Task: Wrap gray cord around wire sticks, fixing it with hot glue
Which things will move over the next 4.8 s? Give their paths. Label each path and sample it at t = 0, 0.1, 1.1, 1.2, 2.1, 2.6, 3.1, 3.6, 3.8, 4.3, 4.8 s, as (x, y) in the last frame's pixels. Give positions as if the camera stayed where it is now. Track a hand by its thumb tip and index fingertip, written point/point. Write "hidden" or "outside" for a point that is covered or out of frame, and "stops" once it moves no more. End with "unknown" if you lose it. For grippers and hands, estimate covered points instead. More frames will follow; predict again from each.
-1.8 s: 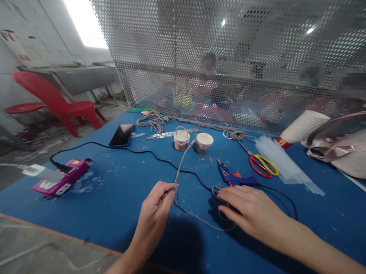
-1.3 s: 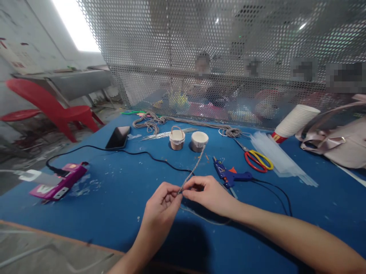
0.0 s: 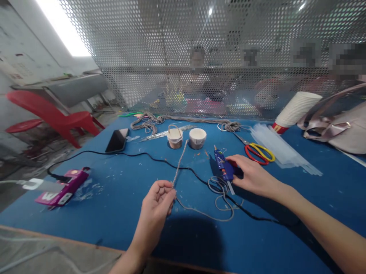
wire stick wrapped with gray cord: (178, 170) (175, 168) (186, 168) stops
blue hot glue gun: (226, 167) (230, 167) (214, 205) (213, 209) (212, 210) (216, 203) (217, 200) (213, 209) (215, 206) (216, 204) (219, 198)
left hand: (176, 188)/(172, 188) (176, 188)/(170, 187) (184, 189)/(180, 196) (183, 189)/(180, 197) (182, 189)/(180, 199) (182, 190)/(178, 200) (183, 190)/(181, 200) (182, 189)/(179, 200) (183, 189)/(180, 200) (183, 189)/(179, 201) (184, 191)/(179, 202)
right hand: (233, 174)/(224, 161) (232, 176)/(226, 161) (214, 218)/(214, 216) (214, 220)/(216, 219) (214, 218)/(215, 217) (215, 216)/(217, 214) (215, 215)/(218, 215) (215, 221)/(216, 218) (214, 219)/(216, 216) (215, 217)/(217, 215) (216, 209)/(220, 210)

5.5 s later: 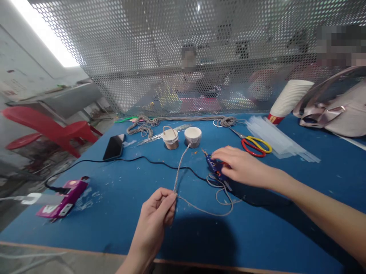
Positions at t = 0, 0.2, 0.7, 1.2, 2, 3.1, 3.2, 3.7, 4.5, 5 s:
wire stick wrapped with gray cord: (178, 170) (181, 169) (182, 169) (183, 169) (180, 169) (184, 170) (184, 170) (190, 170) stops
left hand: (175, 191)/(174, 203) (177, 192)/(176, 202) (180, 193)/(175, 197) (180, 192)/(177, 201) (178, 191)/(178, 201) (183, 194)/(178, 195) (183, 193)/(177, 200) (183, 193)/(181, 196) (179, 193)/(181, 201) (178, 193)/(179, 201)
right hand: (223, 168)/(211, 165) (186, 200)/(174, 188) (180, 191)/(183, 193) stops

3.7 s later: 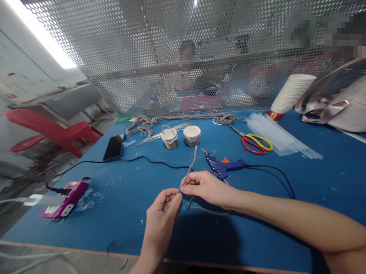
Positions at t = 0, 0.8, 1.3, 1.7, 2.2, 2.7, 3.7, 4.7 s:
wire stick wrapped with gray cord: (189, 170) (186, 170) (187, 170) (184, 169) (188, 169) (183, 169) (174, 169) (176, 169)
left hand: (182, 193)/(180, 196) (178, 193)/(181, 200) (178, 192)/(179, 201) (176, 191)/(179, 201) (180, 192)/(176, 195) (178, 192)/(179, 196) (174, 192)/(176, 191) (172, 191)/(175, 197)
right hand: (180, 190)/(181, 192) (182, 190)/(183, 193) (181, 191)/(181, 194) (180, 194)/(181, 195) (179, 195)/(181, 197) (180, 193)/(182, 195) (182, 192)/(182, 195) (197, 189)/(198, 194)

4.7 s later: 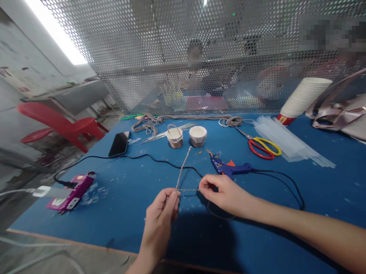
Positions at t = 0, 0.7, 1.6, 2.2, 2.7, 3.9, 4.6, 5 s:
wire stick wrapped with gray cord: (181, 169) (184, 171) (188, 172) (192, 178) (191, 179) (193, 171) (190, 169) (187, 170)
left hand: (176, 191)/(179, 197) (180, 193)/(183, 200) (181, 192)/(179, 197) (180, 194)/(181, 202) (183, 196)/(181, 201) (183, 188)/(182, 191) (186, 188)/(183, 190) (184, 188)/(182, 193)
right hand: (202, 190)/(203, 196) (204, 192)/(205, 198) (204, 193)/(205, 200) (204, 211)/(200, 210) (232, 174)/(220, 166) (190, 189)/(188, 194) (192, 188)/(189, 192) (191, 192)/(190, 197)

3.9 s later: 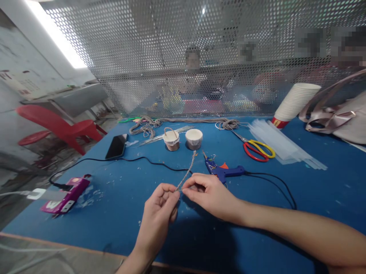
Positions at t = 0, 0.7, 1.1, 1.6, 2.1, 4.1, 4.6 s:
wire stick wrapped with gray cord: (187, 174) (185, 172) (181, 172) (176, 169) (176, 169) (187, 169) (186, 168)
blue hot glue gun: (221, 172) (221, 172) (221, 172) (221, 172) (215, 169) (208, 204) (210, 198)
left hand: (177, 190)/(176, 193) (179, 190)/(178, 192) (178, 191)/(176, 195) (172, 183)/(170, 192) (173, 178)/(170, 185) (180, 185)/(179, 190) (180, 183)/(177, 189)
right hand: (184, 191)/(182, 196) (186, 190)/(183, 194) (185, 194)/(183, 200) (209, 189)/(200, 183) (229, 174)/(215, 162) (208, 218)/(212, 211) (207, 215)/(212, 211)

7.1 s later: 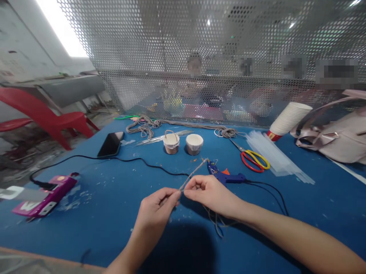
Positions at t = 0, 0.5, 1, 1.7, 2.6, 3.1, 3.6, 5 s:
right hand: (183, 196)/(184, 196) (184, 193)/(186, 196) (184, 191)/(186, 195) (185, 189)/(186, 193) (184, 192)/(185, 195) (184, 192)/(184, 194) (185, 192)/(186, 197) (193, 197)/(188, 199)

